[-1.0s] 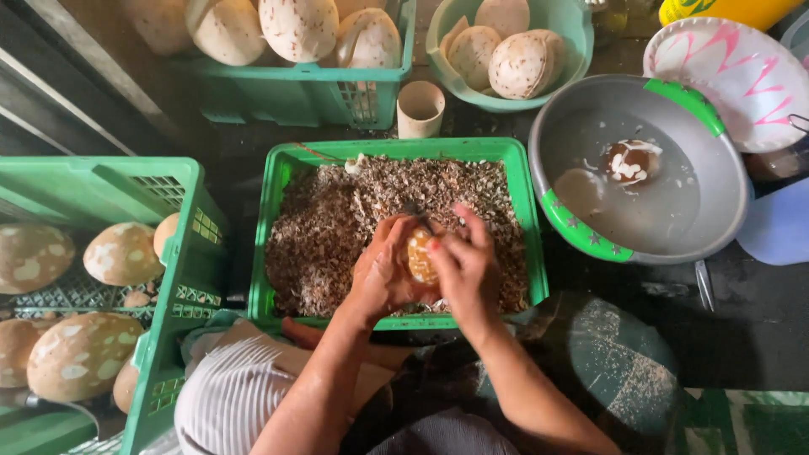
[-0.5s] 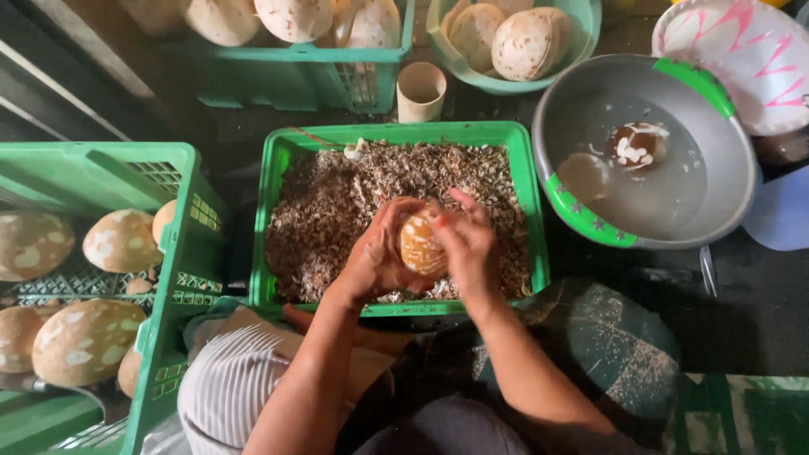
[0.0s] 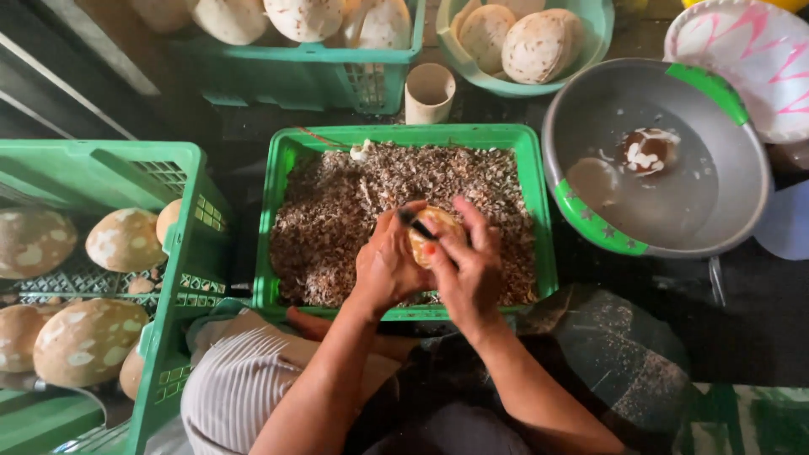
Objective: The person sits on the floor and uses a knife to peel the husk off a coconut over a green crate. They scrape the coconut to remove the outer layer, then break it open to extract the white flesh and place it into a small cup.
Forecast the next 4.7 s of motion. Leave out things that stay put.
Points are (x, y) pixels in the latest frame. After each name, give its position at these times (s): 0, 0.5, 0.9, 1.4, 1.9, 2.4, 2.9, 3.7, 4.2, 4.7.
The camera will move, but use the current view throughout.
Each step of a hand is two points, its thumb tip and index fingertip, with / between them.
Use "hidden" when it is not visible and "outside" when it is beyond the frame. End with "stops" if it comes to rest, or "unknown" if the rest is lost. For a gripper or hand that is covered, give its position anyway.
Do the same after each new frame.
small dark knife: (423, 230) (471, 224) (474, 222) (476, 215) (466, 217) (463, 214) (415, 233) (466, 197) (472, 197) (449, 213)
left hand: (451, 280)/(425, 204) (447, 295)/(436, 208) (456, 288)/(430, 198) (464, 289)/(421, 200) (456, 286)/(431, 208) (453, 284)/(434, 209) (448, 275)/(439, 207) (458, 281)/(418, 205) stops
right hand: (432, 235)/(439, 210) (465, 209)/(453, 206) (478, 213)/(467, 212) (473, 209)/(461, 207) (454, 226)/(457, 207) (452, 220)/(450, 209) (430, 239)/(437, 213) (467, 206)/(453, 199) (458, 208)/(466, 194) (440, 211)/(440, 208)

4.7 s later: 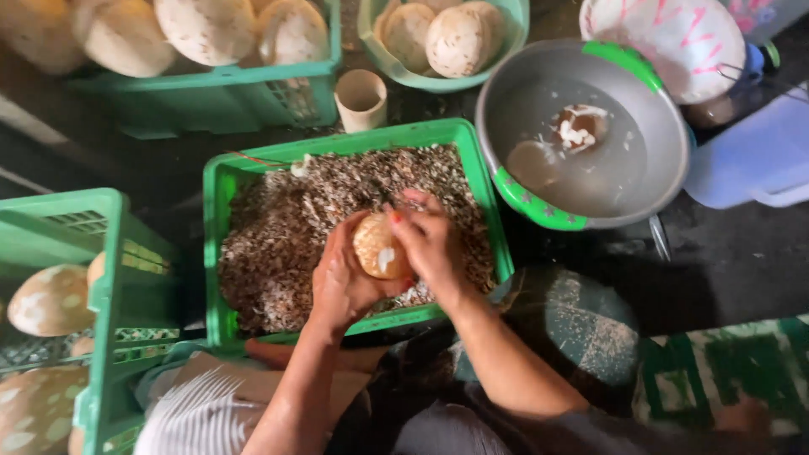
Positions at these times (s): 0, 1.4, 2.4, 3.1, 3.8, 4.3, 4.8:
small dark knife: (396, 217) (407, 204) (405, 204) (416, 213) (413, 232) (406, 226) (397, 220)
left hand: (413, 287)/(365, 212) (416, 300)/(380, 210) (419, 302)/(381, 209) (412, 289)/(371, 211) (406, 298)/(380, 213) (408, 286)/(374, 211) (407, 289)/(372, 210)
right hand: (386, 217)/(386, 214) (401, 210)/(394, 208) (397, 207)/(389, 209) (406, 224)/(401, 219) (400, 219)/(395, 219) (382, 255)/(375, 239) (382, 229)/(381, 220)

